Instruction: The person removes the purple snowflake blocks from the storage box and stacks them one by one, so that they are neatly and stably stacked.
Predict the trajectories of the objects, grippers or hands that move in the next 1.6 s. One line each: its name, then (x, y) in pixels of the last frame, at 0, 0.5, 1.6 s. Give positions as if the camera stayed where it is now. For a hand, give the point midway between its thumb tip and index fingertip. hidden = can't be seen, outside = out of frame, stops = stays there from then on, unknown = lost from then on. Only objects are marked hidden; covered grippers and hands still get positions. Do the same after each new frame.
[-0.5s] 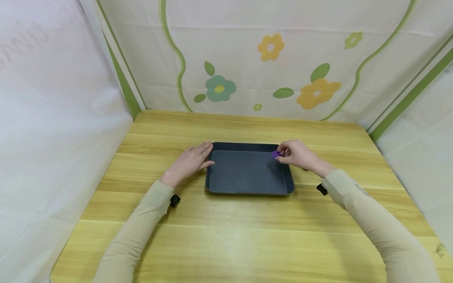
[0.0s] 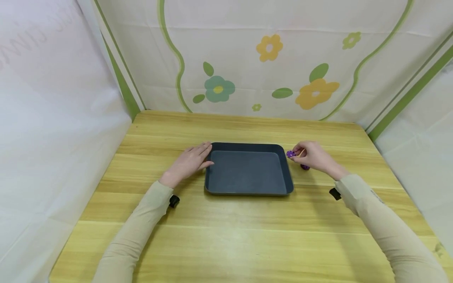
purple snowflake block: (290, 154) (303, 158) (305, 163)
right hand: (295, 157) (306, 161) (310, 165)

